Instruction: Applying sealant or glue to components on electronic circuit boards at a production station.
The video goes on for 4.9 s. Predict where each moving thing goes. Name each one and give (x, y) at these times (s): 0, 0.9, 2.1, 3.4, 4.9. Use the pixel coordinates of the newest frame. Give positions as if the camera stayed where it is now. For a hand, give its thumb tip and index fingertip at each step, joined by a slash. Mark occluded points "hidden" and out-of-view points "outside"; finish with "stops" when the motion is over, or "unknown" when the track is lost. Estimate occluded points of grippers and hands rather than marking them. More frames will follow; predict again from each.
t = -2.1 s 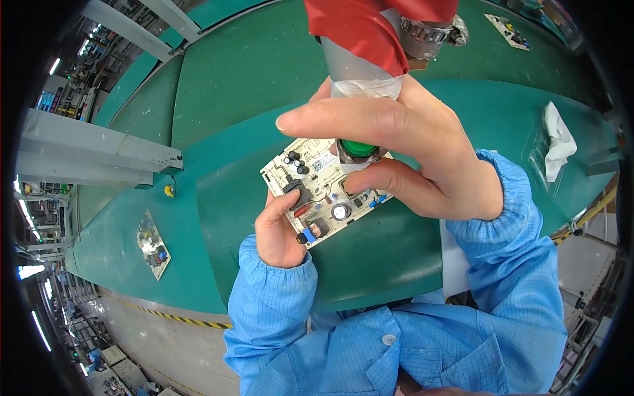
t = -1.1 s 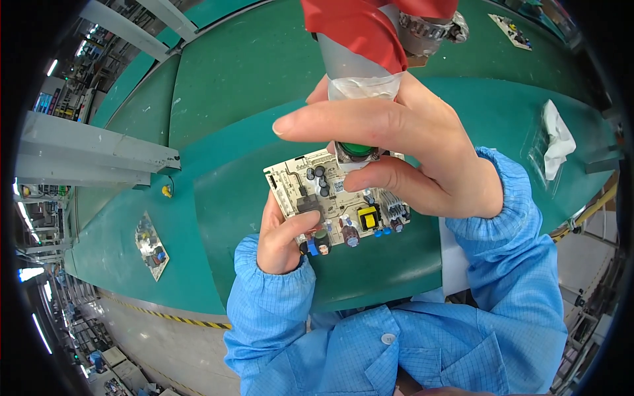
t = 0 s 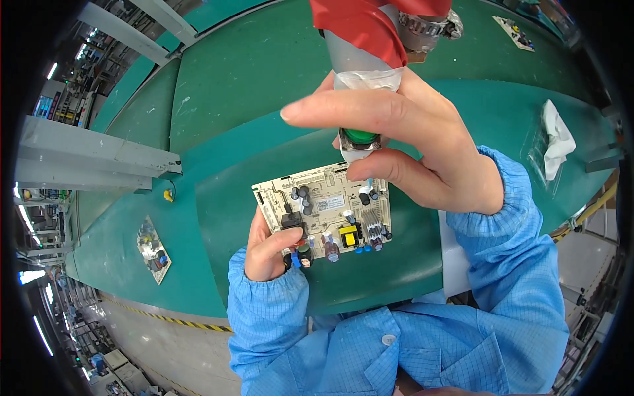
glue dispenser with red tape and green button: (365, 64) (350, 96) (370, 36) (365, 5) (297, 60)
cream circuit board: (325, 211) (313, 209) (271, 81) (252, 48) (252, 48)
cream circuit board: (153, 250) (153, 250) (153, 250) (130, 261) (224, 253)
left hand: (298, 233)/(290, 182) (270, 207)/(279, 180) (250, 94)/(253, 80) (158, 255)/(125, 257) (236, 201)/(248, 185)
right hand: (358, 179)/(316, 115) (349, 226)/(295, 165) (363, 174)/(318, 87) (342, 132)/(314, 65) (307, 147)/(250, 107)

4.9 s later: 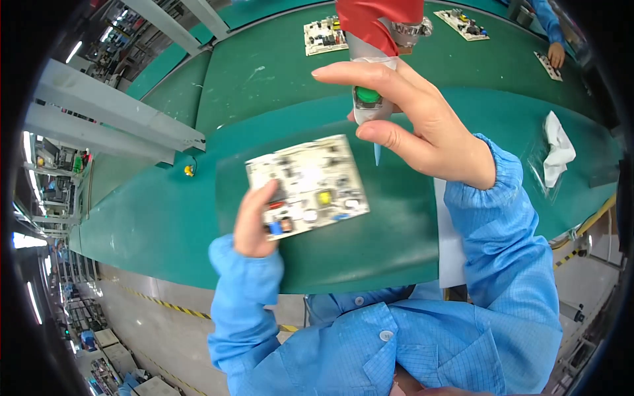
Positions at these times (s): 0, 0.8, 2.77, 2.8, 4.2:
glue dispenser with red tape and green button: (372, 48) (345, 74) (339, 84) (339, 84) (350, 82)
cream circuit board: (307, 186) (370, 211) (337, 176) (337, 175) (332, 163)
left hand: (273, 181)/(284, 168) (354, 210)/(361, 170) (343, 197)/(327, 147) (344, 197)/(326, 147) (324, 191)/(311, 147)
right hand: (368, 123)/(328, 77) (339, 164)/(307, 115) (333, 192)/(294, 124) (332, 189)/(296, 120) (345, 183)/(309, 127)

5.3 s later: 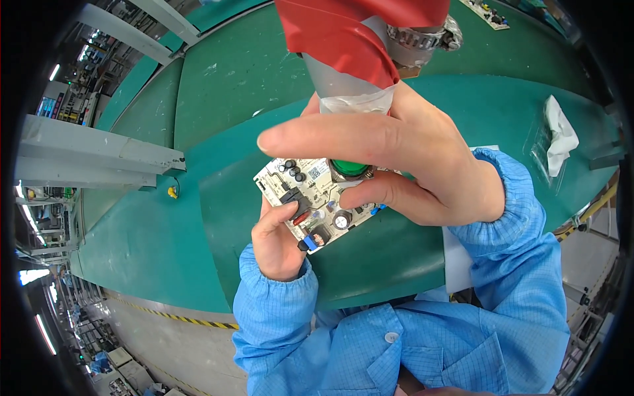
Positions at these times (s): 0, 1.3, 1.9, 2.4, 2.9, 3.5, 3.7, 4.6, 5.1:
glue dispenser with red tape and green button: (349, 79) (343, 72) (344, 62) (335, 101) (345, 91) (344, 56) (289, 26) outside (449, 32)
cream circuit board: (322, 196) (324, 218) (324, 215) (306, 209) (310, 216) (304, 191) (287, 188) (256, 51) (259, 42)
left hand: (295, 206)/(292, 165) (298, 243)/(288, 186) (297, 238)/(287, 186) (274, 224)/(272, 180) (263, 219)/(275, 190) (275, 213)/(269, 176) (258, 207)/(258, 179) (248, 68)/(261, 65) (194, 41)/(201, 28)
right hand: (346, 207)/(297, 135) (344, 197)/(293, 129) (342, 185)/(297, 102) (339, 235)/(281, 174) (346, 225)/(293, 166) (351, 201)/(297, 111) (346, 144)/(305, 64) (408, 65)/(394, 14) (548, 166)/(564, 141)

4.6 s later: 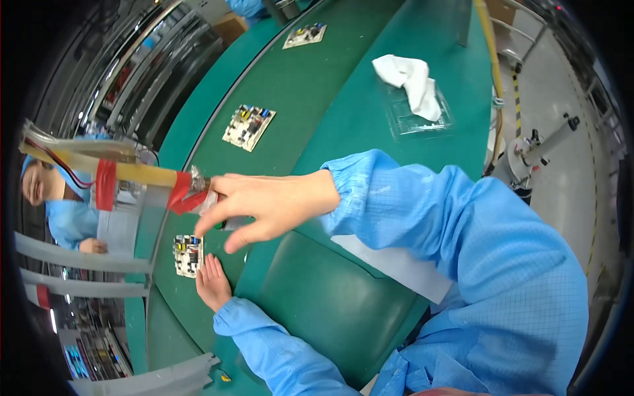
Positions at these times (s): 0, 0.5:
glue dispenser with red tape and green button: (178, 193) (266, 122)
cream circuit board: (188, 255) (181, 270)
left hand: (195, 271)/(201, 260) (150, 296)/(146, 283)
right hand: (237, 249)/(201, 231) (427, 109)/(414, 76)

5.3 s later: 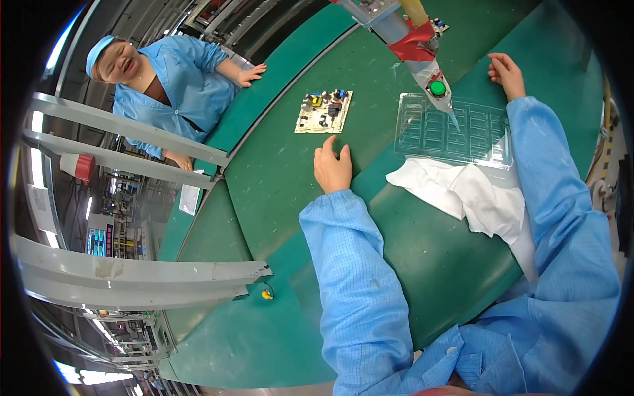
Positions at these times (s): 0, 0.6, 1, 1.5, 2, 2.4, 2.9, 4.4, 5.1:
clear plastic tray: (453, 131) (453, 131) (453, 131) (453, 131) (453, 131) (453, 131) (453, 131) (420, 141) (421, 142)
left hand: (346, 149)/(334, 139) (320, 145)/(304, 132) (333, 147)/(313, 134) (322, 138)/(295, 126) (346, 143)/(336, 136) (338, 144)/(329, 134) (335, 148)/(326, 140) unknown
right hand: (493, 57)/(488, 55) (486, 62)/(480, 64) (484, 62)/(478, 64) (485, 60)/(479, 63) (484, 56)/(478, 62) (484, 59)/(478, 66) (481, 60)/(475, 65) (443, 103)/(440, 104) (444, 102)/(440, 103)

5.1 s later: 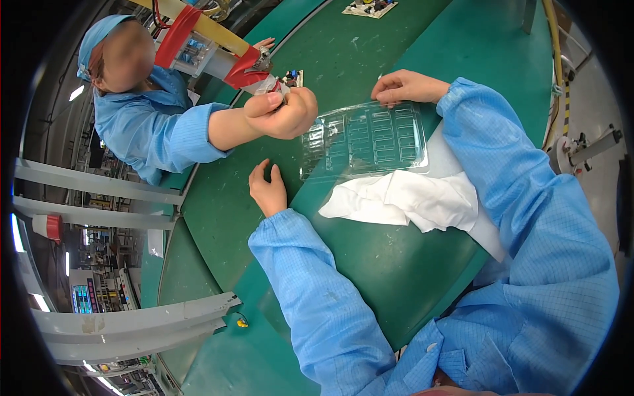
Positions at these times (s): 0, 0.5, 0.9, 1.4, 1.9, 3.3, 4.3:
clear plastic tray: (365, 142) (364, 140) (364, 140) (364, 140) (365, 139) (364, 139) (377, 135)

